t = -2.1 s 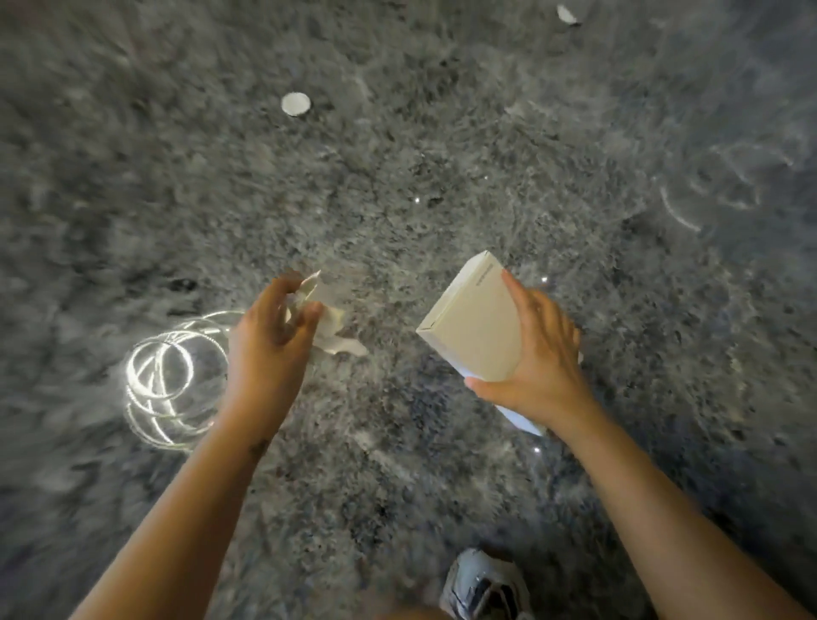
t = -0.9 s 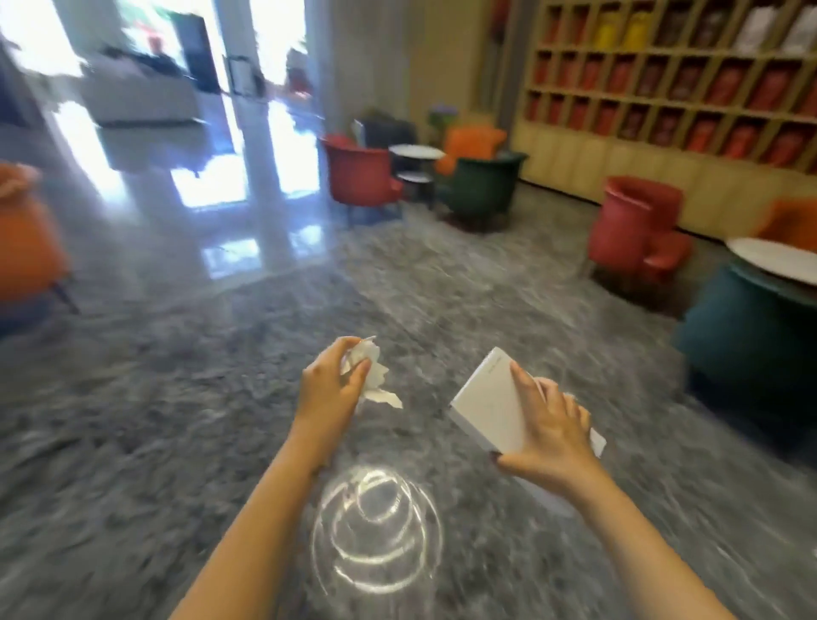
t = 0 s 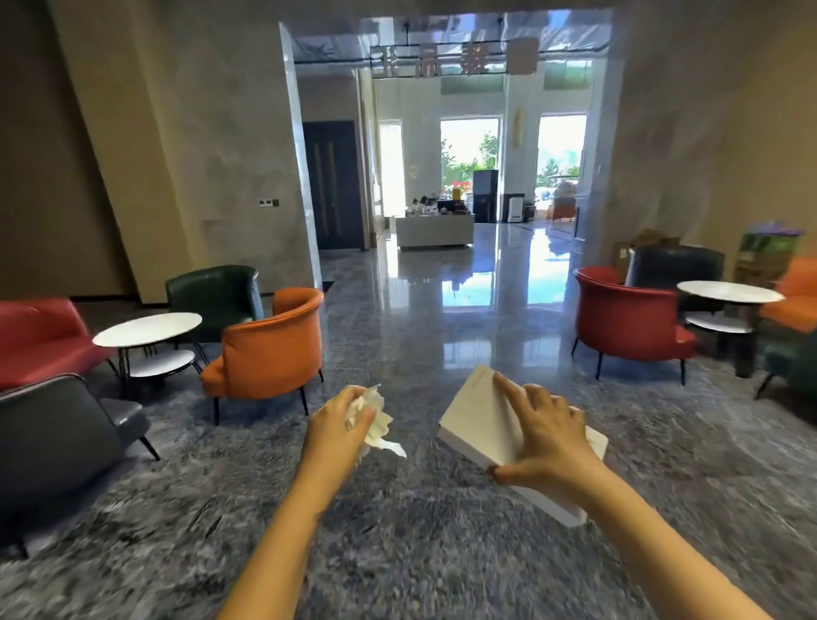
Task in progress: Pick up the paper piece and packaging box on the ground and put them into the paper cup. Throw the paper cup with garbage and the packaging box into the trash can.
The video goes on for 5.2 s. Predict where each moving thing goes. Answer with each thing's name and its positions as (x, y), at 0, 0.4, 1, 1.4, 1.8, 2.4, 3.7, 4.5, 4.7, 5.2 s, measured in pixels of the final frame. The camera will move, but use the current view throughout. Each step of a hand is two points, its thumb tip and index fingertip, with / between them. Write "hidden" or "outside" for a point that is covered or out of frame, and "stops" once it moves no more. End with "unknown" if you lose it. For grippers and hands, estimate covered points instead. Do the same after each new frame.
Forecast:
white packaging box: (508, 438) (431, 304) (424, 257) (401, 235) (377, 226) (346, 221) (274, 229) (247, 234) (243, 236) (240, 255)
crumpled paper cup with scraps: (373, 419) (361, 313) (388, 261) (375, 247) (357, 234) (330, 229) (260, 231) (233, 234) (229, 236) (229, 256)
left hand: (373, 406)/(378, 404) (361, 307)/(362, 303) (387, 259)/(388, 256) (375, 245)/(375, 243) (356, 233)/(356, 231) (329, 228)/(329, 227) (259, 229)/(259, 229) (233, 233)/(233, 233) (228, 234)/(228, 235) (230, 255)/(229, 256)
right hand: (485, 467)/(499, 365) (419, 330)/(425, 283) (418, 270)/(424, 251) (396, 247)/(399, 233) (373, 236)/(376, 224) (343, 229)/(344, 220) (272, 234)/(271, 228) (245, 238)/(247, 234) (241, 240)/(244, 236) (237, 258)/(243, 256)

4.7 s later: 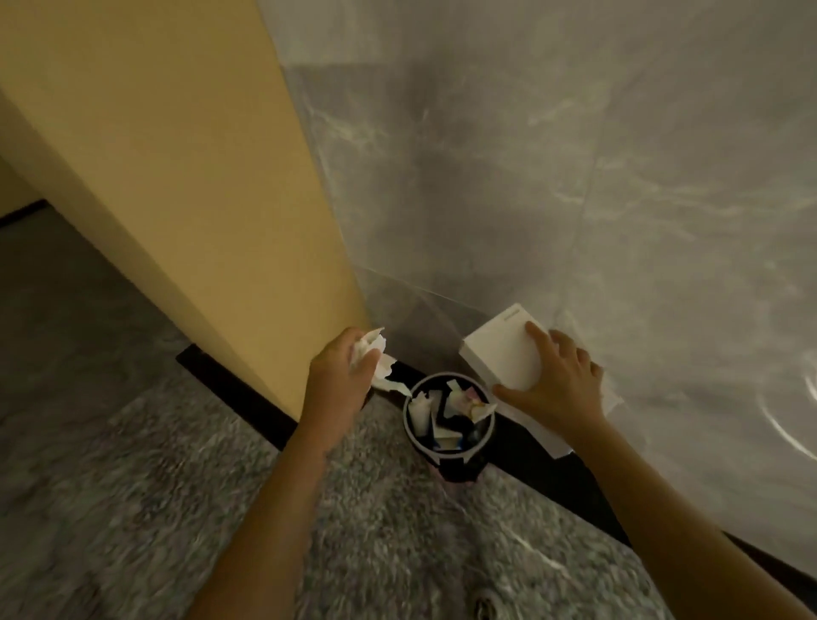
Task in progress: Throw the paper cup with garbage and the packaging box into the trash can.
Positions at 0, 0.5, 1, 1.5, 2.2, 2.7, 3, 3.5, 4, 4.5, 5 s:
white packaging box: (526, 371) (469, 353) (463, 399) (450, 398) (447, 400) (443, 397) (443, 397) hidden hidden hidden hidden
crumpled paper cup with scraps: (375, 359) (411, 333) (440, 389) (435, 379) (427, 385) hidden hidden hidden hidden hidden hidden
left hand: (375, 346)/(373, 340) (412, 328)/(413, 325) (442, 384)/(439, 382) (438, 378)/(439, 371) (431, 384)/(435, 377) (453, 357)/(459, 351) (532, 315)/(545, 307) unknown
right hand: (492, 385)/(530, 321) (448, 363)/(485, 339) (447, 396)/(482, 393) (436, 398)/(470, 393) (432, 403)/(464, 394) (471, 368)/(491, 360) (557, 321)/(584, 319) unknown

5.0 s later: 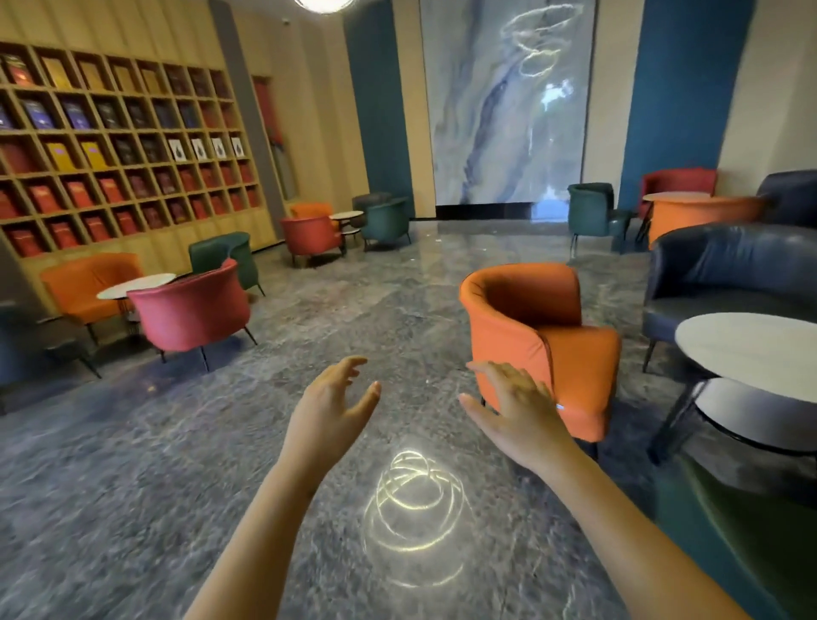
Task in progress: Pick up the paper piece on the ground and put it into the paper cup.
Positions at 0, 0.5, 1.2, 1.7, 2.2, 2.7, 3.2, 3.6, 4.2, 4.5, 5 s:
left hand: (378, 385)/(367, 361) (322, 315)/(315, 307) (380, 250)/(378, 247) (403, 226)/(402, 225) (437, 211)/(437, 209) (463, 197)/(462, 196) (481, 188)/(479, 188) (493, 186)/(491, 186) (500, 181)/(498, 181) stops
right hand: (461, 390)/(465, 358) (387, 303)/(393, 292) (407, 253)/(414, 247) (424, 228)/(429, 224) (454, 211)/(459, 208) (477, 199)/(481, 197) (494, 190)/(497, 189) (507, 184)/(510, 182) (513, 180)/(515, 179) stops

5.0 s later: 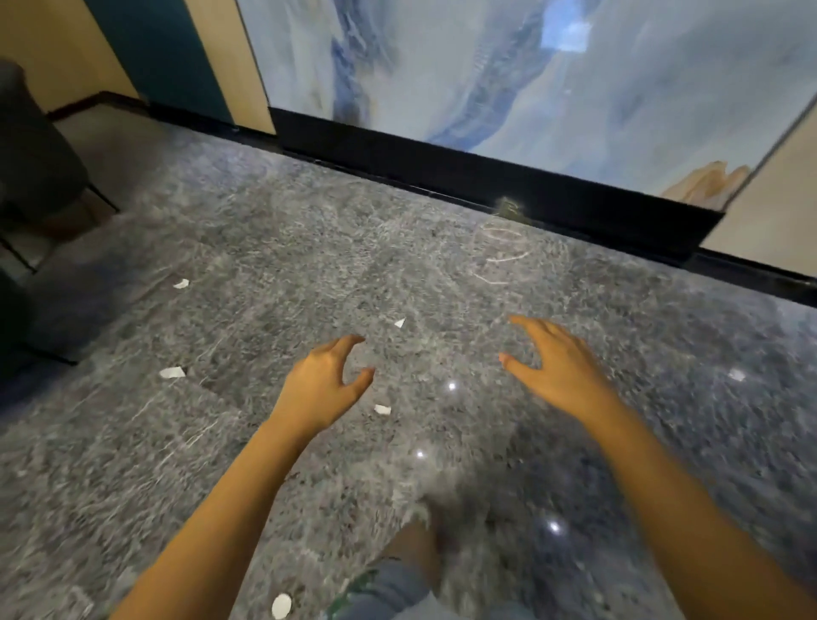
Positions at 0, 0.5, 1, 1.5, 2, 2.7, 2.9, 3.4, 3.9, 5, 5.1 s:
triangular paper scrap: (400, 322) (400, 322) (400, 322) (400, 322) (400, 322) (400, 322) (400, 324) (400, 321) (381, 348) (384, 410) (382, 406)
left hand: (374, 364)/(361, 333) (376, 183)/(362, 172) (359, 152)/(336, 150) (352, 167)/(333, 177) (377, 235)/(367, 247) (398, 355)/(394, 365) (395, 353)/(391, 364) (392, 344)/(387, 353) (383, 347)/(381, 347) (384, 405)/(384, 406) (383, 401)/(384, 402)
right hand: (501, 355)/(512, 314) (456, 162)/(454, 143) (397, 117)/(382, 110) (350, 154)/(330, 154) (363, 224)/(349, 232) (407, 313)/(400, 325) (407, 314)/(401, 325) (396, 324)/(397, 321) (381, 342)/(379, 341) (377, 407)/(375, 411) (377, 403)/(375, 407)

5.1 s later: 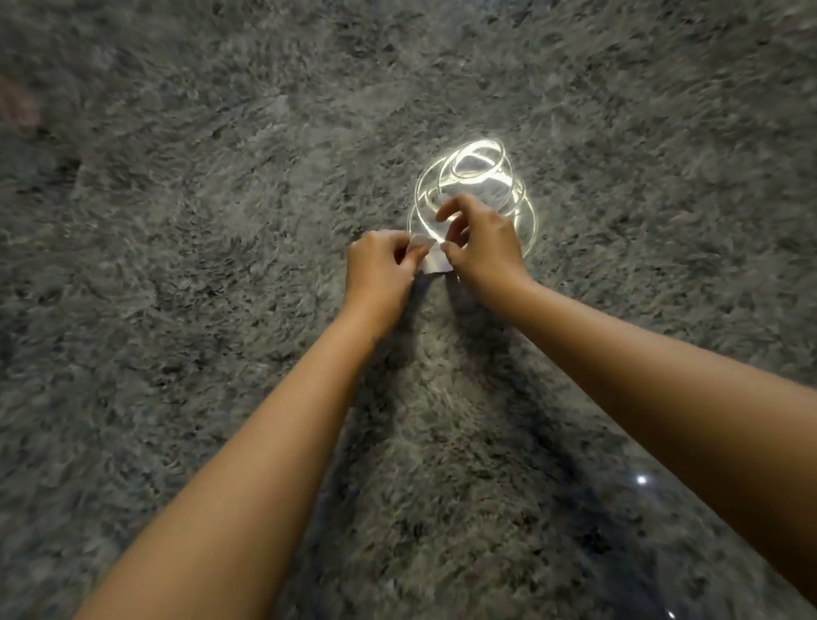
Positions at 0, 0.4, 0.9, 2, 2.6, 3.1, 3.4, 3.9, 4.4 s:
triangular paper scrap: (420, 243) (482, 254) hidden hidden hidden hidden hidden hidden hidden
rectangular paper scrap: (437, 260) (493, 268) hidden hidden hidden outside outside outside hidden
left hand: (419, 241)/(422, 252) (489, 252)/(483, 260) outside unknown
right hand: (445, 242)/(437, 221) (477, 270)/(474, 246) outside unknown

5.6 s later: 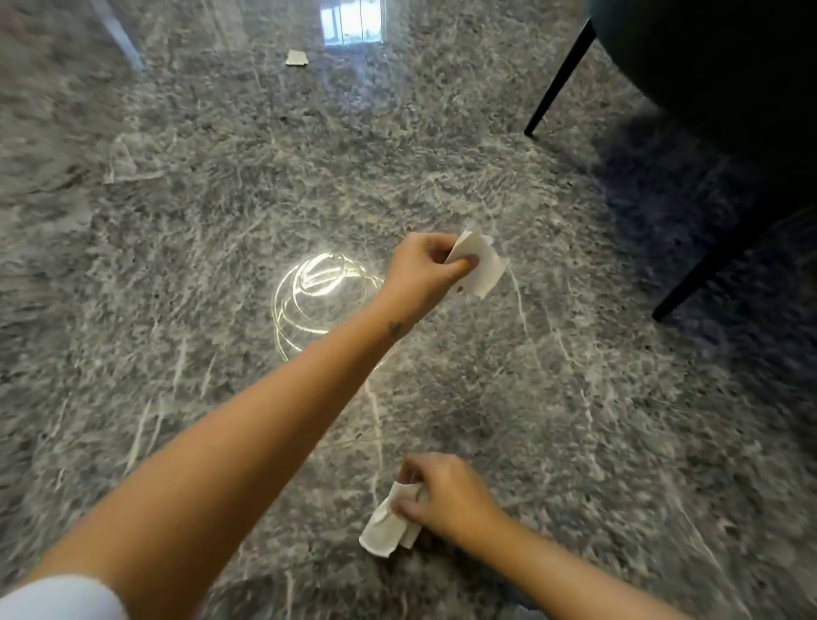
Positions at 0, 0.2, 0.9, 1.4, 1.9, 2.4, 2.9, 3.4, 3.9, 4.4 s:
small curved paper scrap: (479, 262) (427, 290) hidden hidden hidden hidden hidden hidden hidden hidden
large creased paper scrap: (389, 520) (399, 446) (25, 385) hidden hidden hidden hidden hidden outside outside
left hand: (470, 260)/(476, 255) (420, 286)/(427, 278) (58, 376)/(105, 350) unknown
right hand: (392, 491)/(397, 471) (407, 426)/(415, 412) (38, 384)/(52, 357) unknown

